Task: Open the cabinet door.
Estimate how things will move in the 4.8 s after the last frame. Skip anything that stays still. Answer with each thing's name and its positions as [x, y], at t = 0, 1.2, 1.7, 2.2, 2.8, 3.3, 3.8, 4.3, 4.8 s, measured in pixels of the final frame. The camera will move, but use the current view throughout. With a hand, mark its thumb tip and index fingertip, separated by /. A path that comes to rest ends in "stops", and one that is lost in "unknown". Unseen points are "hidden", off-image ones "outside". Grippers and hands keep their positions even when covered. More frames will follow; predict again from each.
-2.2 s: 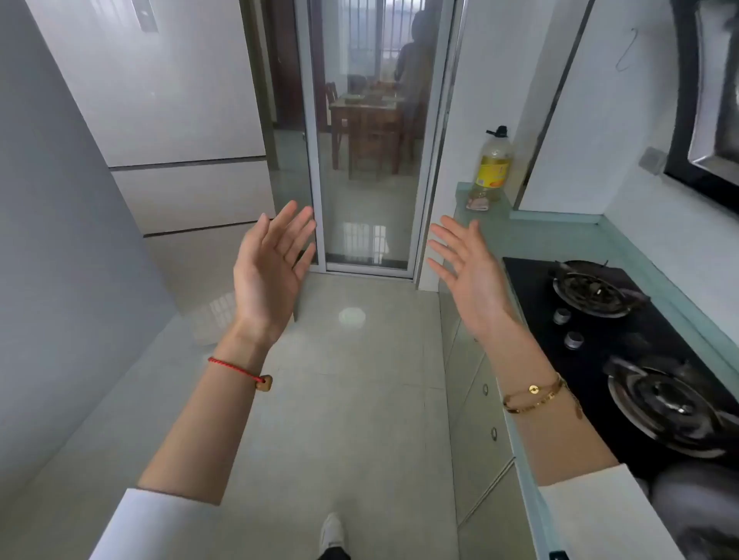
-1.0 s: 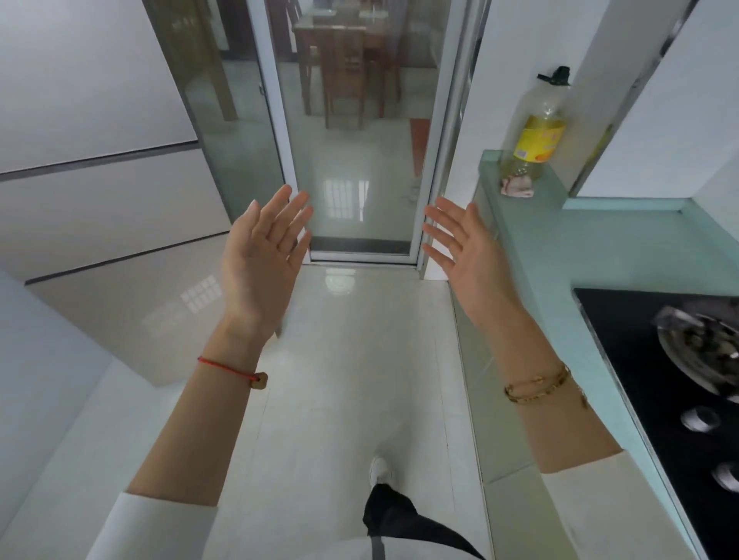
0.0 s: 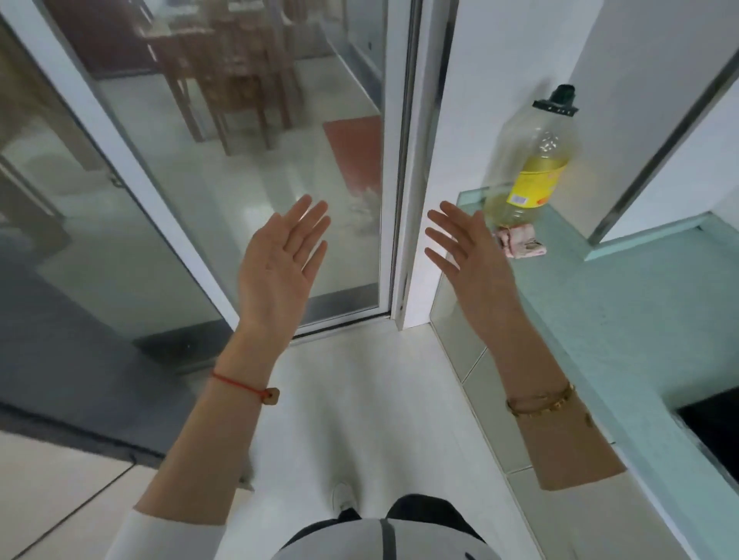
olive cabinet door with silver frame (narrower): [454, 323] [454, 323] [454, 323] [454, 323] [454, 323] [437, 311] [406, 302] [392, 292] [387, 284]
left hand: [279, 218]/[312, 200] [488, 141]/[511, 154] [466, 198]/[482, 207] [483, 278]/[494, 282] [489, 298]/[502, 283] [437, 304]/[450, 290] [395, 299]/[392, 282] [370, 277]/[362, 255] [367, 270]/[362, 248]
right hand: [473, 211]/[440, 206] [589, 206]/[577, 197] [535, 262]/[529, 255] [503, 315]/[499, 304] [504, 320]/[511, 309] [450, 305]/[450, 295] [394, 282]/[396, 273] [367, 259]/[369, 241] [361, 251]/[365, 232]

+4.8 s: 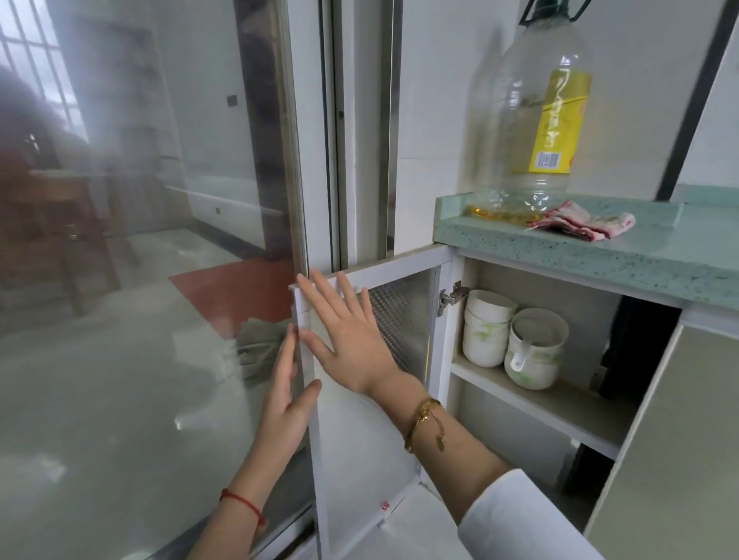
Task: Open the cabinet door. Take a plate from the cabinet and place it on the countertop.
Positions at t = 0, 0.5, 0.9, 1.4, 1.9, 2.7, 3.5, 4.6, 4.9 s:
olive cabinet door with silver frame (narrower): [369, 404] [298, 448] stops
olive cabinet door with silver frame (wider): [676, 456] [676, 456] outside outside outside hidden outside stops
blue and white floral plate: hidden hidden hidden hidden outside outside outside [664, 553] [666, 554]
left hand: [320, 380]/[296, 328] [511, 394]/[518, 371] [713, 380]/[669, 336] [722, 459]/[709, 442] outside unknown
right hand: [302, 323]/[303, 275] [585, 373]/[581, 354] outside outside unknown

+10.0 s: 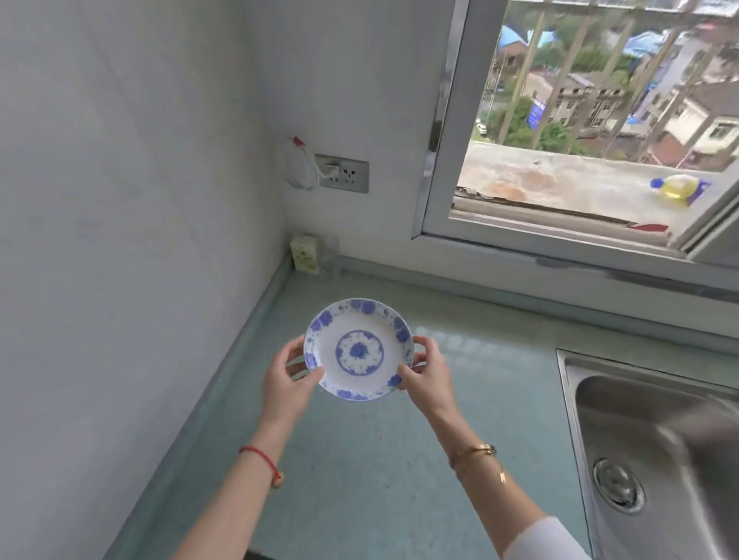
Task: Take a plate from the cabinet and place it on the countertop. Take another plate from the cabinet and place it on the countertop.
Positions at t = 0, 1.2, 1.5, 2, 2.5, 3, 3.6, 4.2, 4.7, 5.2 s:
blue and white floral plate: [358, 350] [352, 317] [353, 318] [353, 318] [353, 318] hidden hidden hidden hidden hidden
left hand: [323, 372]/[309, 341] [327, 320]/[308, 307] [316, 333]/[307, 318] [286, 525]/[254, 501] unknown
right hand: [401, 366]/[407, 341] [381, 322]/[398, 316] [384, 322]/[385, 316] [381, 438]/[372, 418] outside unknown

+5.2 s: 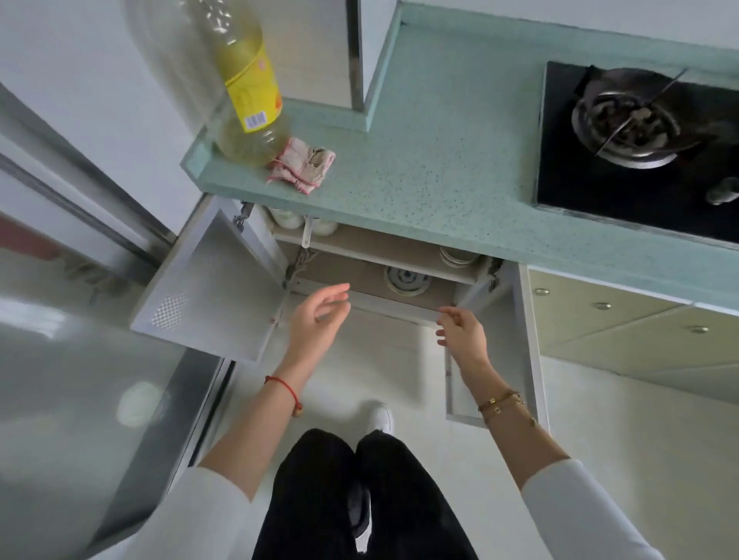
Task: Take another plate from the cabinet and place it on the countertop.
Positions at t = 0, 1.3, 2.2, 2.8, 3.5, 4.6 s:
blue and white floral plate: [406, 278] [406, 275] [379, 295] [365, 303] [577, 263] hidden
left hand: [349, 306]/[352, 288] [391, 276]/[392, 271] [361, 298]/[359, 286] [338, 311]/[336, 290] [494, 254]/[518, 203] outside
right hand: [444, 318]/[440, 312] [422, 283]/[426, 280] [398, 305]/[402, 296] [395, 323]/[401, 308] [616, 349]/[657, 318] unknown

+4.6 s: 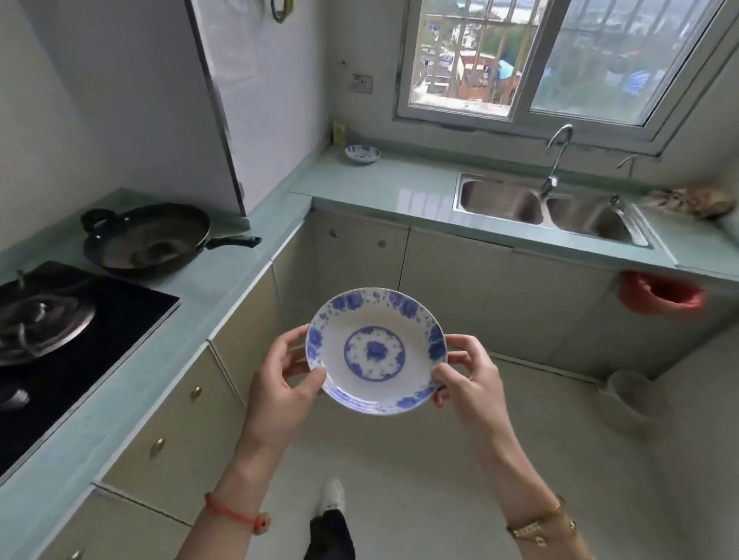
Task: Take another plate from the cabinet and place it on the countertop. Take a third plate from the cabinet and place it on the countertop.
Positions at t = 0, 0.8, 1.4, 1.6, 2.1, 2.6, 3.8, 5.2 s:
blue and white floral plate: [375, 351] [413, 183] [422, 141] [420, 140] [413, 155] [413, 162] [429, 116] hidden
left hand: [322, 372]/[318, 329] [386, 184]/[386, 164] [406, 144]/[400, 134] [404, 140]/[401, 132] [399, 154]/[397, 149] [398, 160]/[397, 156] [388, 121]/[382, 114] [619, 525]/outside
right hand: [436, 371]/[433, 346] [444, 192]/[443, 180] [444, 144]/[444, 139] [438, 144]/[439, 141] [425, 156]/[429, 154] [426, 163]/[429, 162] [418, 129]/[413, 128] [455, 403]/[443, 418]

